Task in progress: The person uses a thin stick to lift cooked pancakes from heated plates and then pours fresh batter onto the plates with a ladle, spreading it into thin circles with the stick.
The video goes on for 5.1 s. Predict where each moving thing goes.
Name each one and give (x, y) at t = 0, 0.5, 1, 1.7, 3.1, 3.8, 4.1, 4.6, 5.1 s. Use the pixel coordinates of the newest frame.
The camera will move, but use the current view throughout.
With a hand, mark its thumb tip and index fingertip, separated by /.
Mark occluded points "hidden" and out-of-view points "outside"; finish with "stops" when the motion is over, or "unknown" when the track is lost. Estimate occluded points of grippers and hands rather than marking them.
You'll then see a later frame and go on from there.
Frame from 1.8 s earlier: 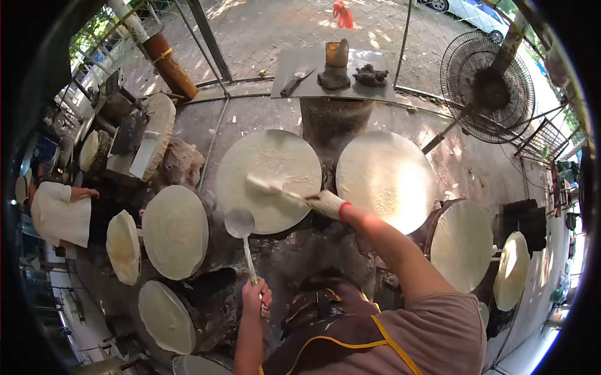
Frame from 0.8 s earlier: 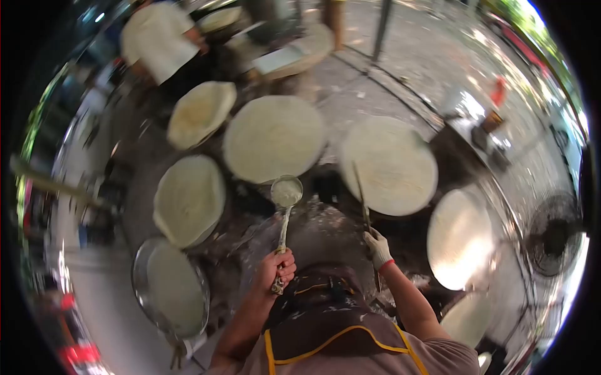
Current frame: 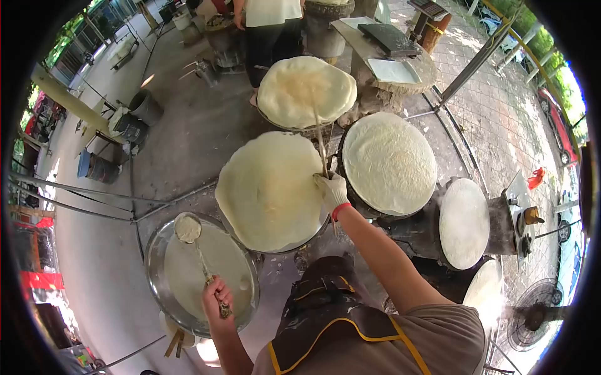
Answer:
long-handled metal ladle: (202, 258) (265, 253) (336, 226) (276, 241) (225, 266) (208, 300) (209, 301) (93, 307) (297, 287)
thin flat wooden stick: (324, 161) (400, 158) (451, 172) (447, 140) (287, 114) (232, 271) (225, 295) (131, 300) (349, 265)
large thin pancake: (272, 192) (346, 177) (397, 164) (394, 149) (304, 89) stops
left hand: (215, 278)/(215, 279) (270, 274)/(272, 275) (335, 254)/(341, 254) (277, 263)/(283, 262) (238, 278)/(240, 281) (223, 316)/(224, 319) (222, 309)/(221, 314) (123, 327)/(122, 328) (294, 302)/(285, 315)
right hand: (314, 177)/(317, 174) (391, 173)/(389, 175) (449, 176)/(445, 181) (440, 133)/(439, 133) (306, 117)/(308, 113) (240, 271)/(244, 264) (232, 295)/(235, 298) (136, 306)/(135, 301) (357, 276)/(350, 260)

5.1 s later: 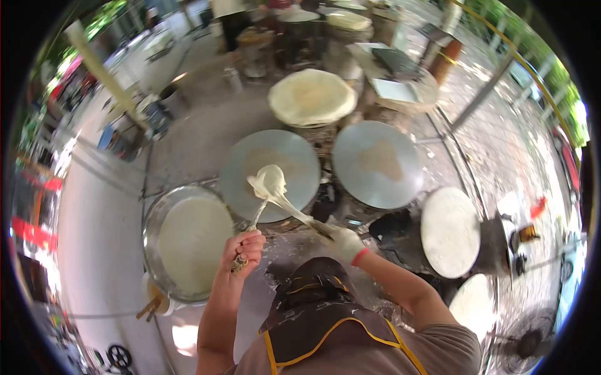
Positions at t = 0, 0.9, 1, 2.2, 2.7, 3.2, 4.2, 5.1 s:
long-handled metal ladle: (258, 214) (396, 157) (395, 152) (351, 129) (337, 140) (320, 131) (341, 202) (332, 183)
thin flat wooden stick: (315, 225) (411, 196) (406, 192) (401, 175) (385, 157) (403, 159) (396, 175) (400, 210)
left hand: (253, 228)/(243, 238) (381, 171)/(380, 167) (377, 165)/(378, 161) (317, 141)/(328, 132) (305, 157)/(314, 144) (317, 165)/(316, 166) (335, 244)/(329, 238) (319, 223)/(314, 219)
right hand: (321, 236)/(317, 223) (406, 205)/(409, 203) (403, 195)/(405, 193) (399, 175)/(398, 181) (389, 162)/(386, 163) (406, 164)/(402, 167) (403, 176)/(397, 177) (393, 221)/(390, 218)

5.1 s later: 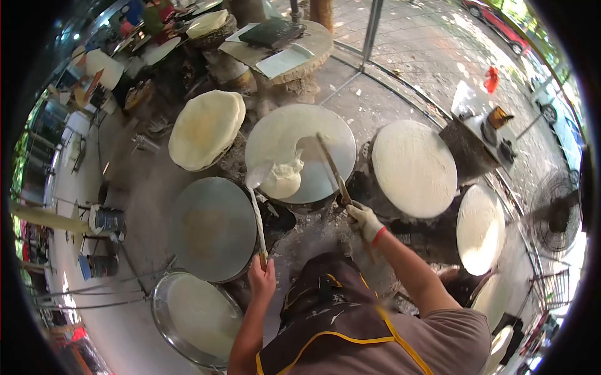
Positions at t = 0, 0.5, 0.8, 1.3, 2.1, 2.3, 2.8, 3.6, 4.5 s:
long-handled metal ladle: (258, 216) (180, 258) (183, 282) (212, 284) (267, 263) (263, 258) (267, 254) (290, 223) (290, 205)
thin flat wooden stick: (344, 192) (268, 222) (293, 214) (315, 223) (357, 192) (348, 155) (348, 168) (338, 167) (355, 189)
left hand: (270, 261)/(264, 259) (202, 297)/(202, 292) (202, 314)/(201, 306) (234, 314)/(235, 306) (291, 299)/(284, 288) (279, 294)/(277, 285) (275, 285)/(277, 279) (300, 249)/(301, 249) (298, 226)/(299, 225)
right hand: (342, 209)/(339, 206) (263, 230)/(268, 227) (285, 222)/(288, 220) (316, 236)/(317, 235) (365, 206)/(365, 202) (348, 165)/(349, 163) (354, 179)/(352, 174) (347, 173)/(343, 174) (354, 185)/(351, 181)

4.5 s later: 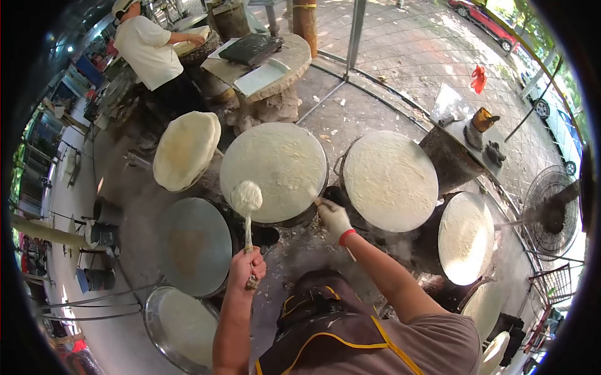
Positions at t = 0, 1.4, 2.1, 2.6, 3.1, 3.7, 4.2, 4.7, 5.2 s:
long-handled metal ladle: (248, 230) (198, 272) (182, 236) (161, 245) (156, 255) (156, 281) (149, 303) (171, 340) (181, 347)
thin flat wooden stick: (322, 208) (291, 191) (219, 249) (199, 244) (187, 248) (190, 242) (188, 255) (183, 238) (184, 238)
left hand: (256, 249)/(257, 248) (210, 290)/(212, 289) (189, 260)/(181, 253) (170, 270)/(164, 262) (159, 285)/(152, 272) (164, 314)/(156, 302) (167, 320)/(167, 315) (190, 347)/(189, 344) (201, 352)/(198, 350)
right hand: (319, 204)/(318, 200) (292, 192)/(290, 191) (224, 260)/(228, 251) (201, 251)/(207, 248) (189, 253)/(196, 251) (193, 249)/(194, 247) (194, 255)/(196, 253) (185, 242)/(191, 242) (183, 239)/(186, 240)

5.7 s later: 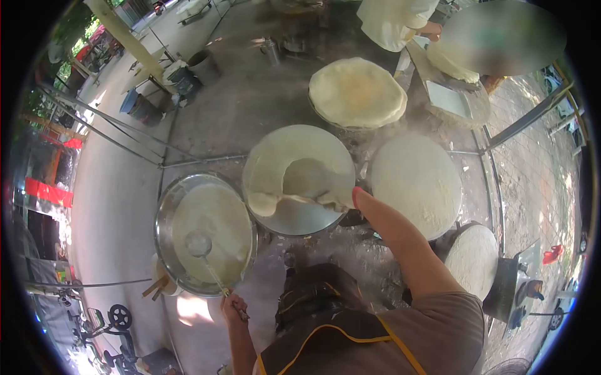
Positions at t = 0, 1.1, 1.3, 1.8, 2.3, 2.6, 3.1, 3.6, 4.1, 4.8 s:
long-handled metal ladle: (214, 274) (177, 280) (173, 282) (181, 286) (224, 294) (248, 296) (236, 282) (231, 276) (246, 272) (261, 269)
thin flat wooden stick: (310, 201) (240, 245) (266, 250) (265, 258) (324, 247) (340, 236) (347, 219) (329, 229) (351, 205) (332, 201)
left hand: (234, 296)/(231, 289) (180, 302)/(182, 299) (176, 304)/(179, 300) (185, 308)/(187, 304) (231, 320)/(233, 314) (254, 323)/(254, 316) (241, 311)/(242, 304) (232, 304)/(234, 298) (245, 302)/(247, 294) (267, 292)/(264, 300)
right hand: (324, 199)/(325, 202) (236, 251)/(244, 248) (259, 251)/(264, 248) (262, 262)/(264, 260) (322, 262)/(323, 260) (338, 246)/(338, 242) (348, 231)/(351, 228) (326, 230)/(328, 224) (347, 212)/(349, 206) (331, 208)/(329, 205)

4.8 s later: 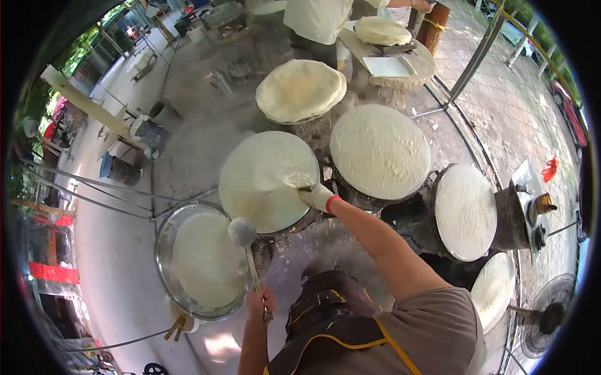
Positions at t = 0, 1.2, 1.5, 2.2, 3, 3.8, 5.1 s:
long-handled metal ladle: (252, 265) (311, 299) (396, 351) outside outside outside outside
thin flat wooden stick: (300, 187) (410, 332) outside outside outside outside outside
large thin pancake: (469, 371) (469, 371) outside outside outside outside hidden
left hand: (264, 286)/(264, 295) (304, 306)/(295, 311) (379, 357)/(374, 362) outside outside outside outside
right hand: (301, 194)/(300, 193) (397, 338)/(399, 333) outside outside outside outside outside

